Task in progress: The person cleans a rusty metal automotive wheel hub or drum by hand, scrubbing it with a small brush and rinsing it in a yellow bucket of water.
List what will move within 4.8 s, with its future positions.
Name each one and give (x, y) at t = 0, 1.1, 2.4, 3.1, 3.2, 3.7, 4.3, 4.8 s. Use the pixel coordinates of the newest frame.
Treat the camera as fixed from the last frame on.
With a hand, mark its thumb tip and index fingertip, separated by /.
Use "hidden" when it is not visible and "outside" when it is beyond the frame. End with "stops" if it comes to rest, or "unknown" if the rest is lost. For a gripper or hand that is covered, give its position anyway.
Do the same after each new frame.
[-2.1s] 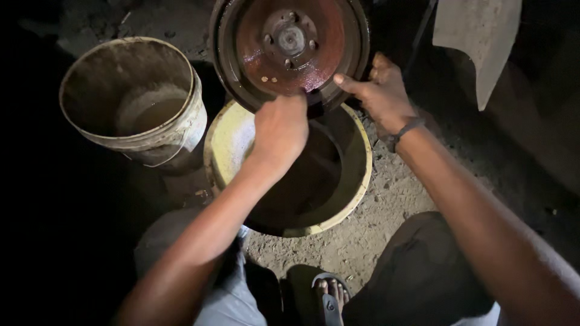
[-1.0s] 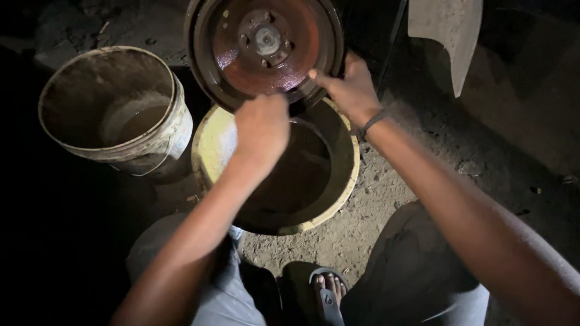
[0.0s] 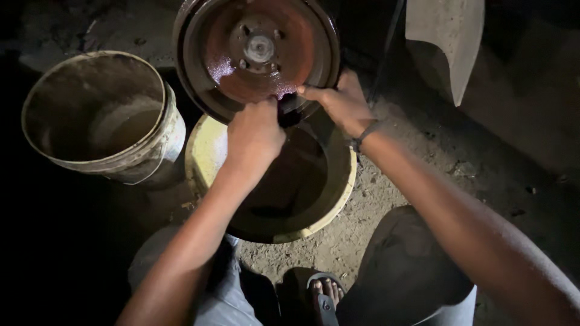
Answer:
rusty metal wheel rim: (257, 50) (256, 50) (251, 49) (260, 55) (259, 50) (251, 65) (258, 58) (267, 53)
small dark scrubber: (287, 110) (292, 110) (251, 101) (257, 107) (288, 110) (257, 113) (278, 113) (278, 115)
left hand: (272, 129)/(272, 112) (274, 115)/(274, 119) (233, 115)/(235, 100) (246, 114)/(245, 109) (268, 119)/(269, 120) (244, 130)/(241, 121) (270, 128)/(270, 116) (272, 145)/(273, 135)
right hand: (301, 90)/(303, 75) (312, 84)/(327, 66) (299, 110)/(317, 90) (324, 87)/(341, 73) (321, 87)/(339, 72) (317, 78)/(336, 76) (323, 83)/(342, 81) (332, 56)/(340, 43)

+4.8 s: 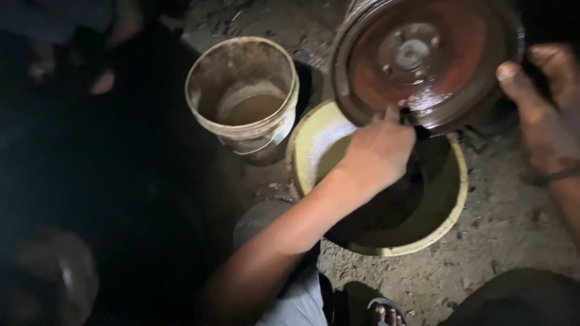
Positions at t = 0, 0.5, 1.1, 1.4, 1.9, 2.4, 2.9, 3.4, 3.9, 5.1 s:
rusty metal wheel rim: (421, 58) (429, 59) (432, 58) (430, 58) (431, 55) (421, 56) (418, 72) (410, 74) (415, 68) (427, 50)
small dark scrubber: (411, 122) (413, 101) (435, 92) (432, 119) (424, 114) (432, 117) (404, 127) (408, 131) (417, 129) (420, 125)
left hand: (394, 151)/(396, 142) (387, 128)/(400, 88) (405, 107)/(416, 76) (422, 136)/(415, 131) (414, 134)/(410, 124) (413, 138)/(420, 130) (385, 138)/(387, 137) (385, 156)/(393, 138) (393, 154)/(401, 140) (398, 157)/(405, 148)
right hand: (505, 74)/(517, 60) (515, 59)/(537, 41) (515, 39)/(506, 39) (513, 38)/(501, 34) (517, 41)/(504, 53) (496, 78)/(490, 86) (502, 83)/(486, 77) (473, 101)/(471, 85) (479, 85)/(489, 70) (467, 80)/(492, 50)

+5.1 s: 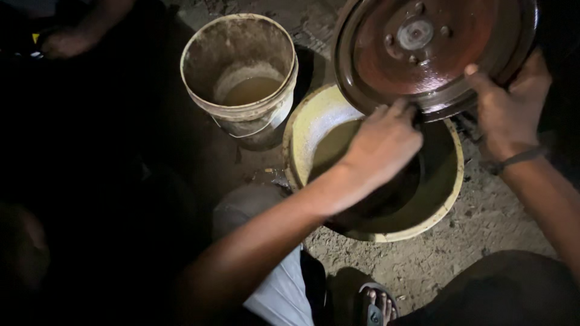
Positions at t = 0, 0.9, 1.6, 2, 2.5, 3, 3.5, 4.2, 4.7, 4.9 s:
rusty metal wheel rim: (428, 38) (420, 43) (404, 49) (421, 47) (409, 44) (409, 48) (402, 49) (409, 50) (395, 48) (405, 47)
small dark scrubber: (414, 114) (410, 112) (408, 112) (422, 111) (411, 107) (414, 111) (427, 109) (414, 108) (419, 100) (427, 98)
left hand: (391, 145)/(398, 137) (387, 128)/(406, 115) (383, 127)/(394, 115) (396, 125)/(406, 119) (387, 123)/(385, 124) (384, 123)/(397, 118) (405, 113)/(404, 114) (390, 118)/(399, 116) (387, 111)/(424, 88) (404, 94)/(432, 76)
right hand: (464, 70)/(490, 42) (458, 76)/(471, 65) (496, 78)/(505, 71) (525, 56)/(522, 70) (534, 65)/(517, 70) (528, 64)/(520, 68) (513, 68)/(514, 75) (506, 81)/(470, 93) (531, 72)/(507, 81) (523, 71)/(536, 55)

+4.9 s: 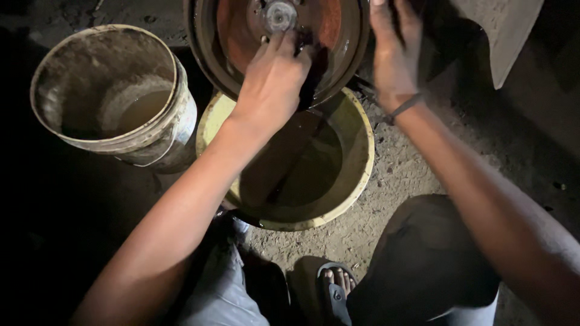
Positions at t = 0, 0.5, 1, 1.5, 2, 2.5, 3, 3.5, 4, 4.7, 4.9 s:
rusty metal wheel rim: (278, 21) (279, 23) (285, 14) (280, 27) (277, 26) (276, 32) (273, 27) (270, 25) (243, 10) (257, 46) (260, 43)
small dark scrubber: (310, 68) (300, 87) (312, 82) (267, 87) (290, 96) (263, 93) (270, 99) (300, 94) (260, 84) (274, 117) (278, 109)
left hand: (288, 69)/(305, 44) (292, 122)/(298, 88) (314, 126)/(306, 82) (263, 117)/(268, 82) (297, 152)/(293, 95) (276, 124)/(263, 88) (264, 130)/(268, 116) (321, 144)/(304, 90) (269, 133)/(257, 115) (266, 147)/(271, 125) (276, 138)/(276, 117)
right hand: (385, 16)/outside outside outside outside (379, 12)/(344, 15) outside/(381, 31) (382, 2)/(361, 19) (370, 6)/(370, 38) outside/(366, 42) (358, 41)/(345, 87) (361, 57)/(351, 59)

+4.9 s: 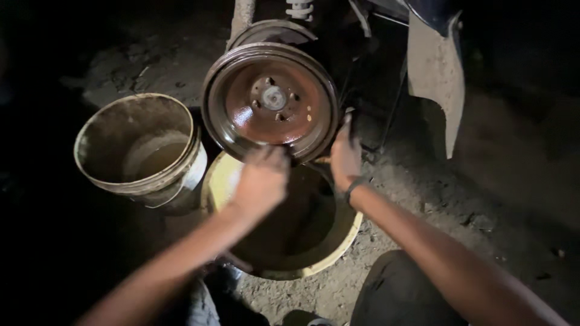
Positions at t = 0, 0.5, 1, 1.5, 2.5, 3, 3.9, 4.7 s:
rusty metal wheel rim: (271, 103) (282, 98) (276, 89) (275, 100) (282, 102) (290, 101) (283, 102) (291, 102)
small dark scrubber: (282, 155) (280, 144) (280, 136) (297, 148) (286, 148) (301, 151) (290, 149) (318, 147)
left hand: (278, 178)/(280, 161) (274, 168)/(277, 155) (273, 158)/(271, 153) (282, 164)/(292, 152) (299, 175)/(280, 166) (306, 186)/(300, 150) (292, 178)/(287, 172) (324, 185)/(321, 142)
right hand: (350, 118)/(344, 118) (345, 126)/(319, 121) (333, 94)/(311, 95) (343, 95)/(307, 103) (343, 111)/(313, 121) (354, 91)/(318, 102) (360, 97)/(321, 100) (364, 101)/(324, 99)

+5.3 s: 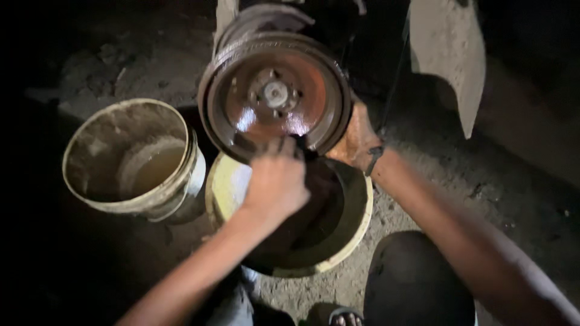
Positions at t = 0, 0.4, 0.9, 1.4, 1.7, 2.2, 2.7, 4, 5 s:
rusty metal wheel rim: (275, 98) (263, 104) (276, 95) (271, 99) (265, 92) (272, 99) (280, 89) (293, 96) (292, 90)
small dark scrubber: (297, 147) (282, 151) (304, 137) (303, 140) (287, 137) (301, 144) (283, 144) (325, 129) (288, 139)
left hand: (288, 180)/(285, 158) (282, 176)/(279, 155) (307, 167)/(311, 137) (297, 178)/(300, 143) (290, 165)/(288, 144) (300, 175)/(302, 143) (279, 168)/(273, 154) (234, 102)/(222, 100) (211, 92)/(221, 97)
right hand: (337, 86)/(306, 95) (329, 118)/(306, 137) (340, 97)/(321, 108) (337, 109)/(325, 115) (336, 113)/(319, 118) (347, 114)/(331, 116) (300, 156)/(291, 138) (310, 175)/(313, 136) (256, 191)/(277, 142)

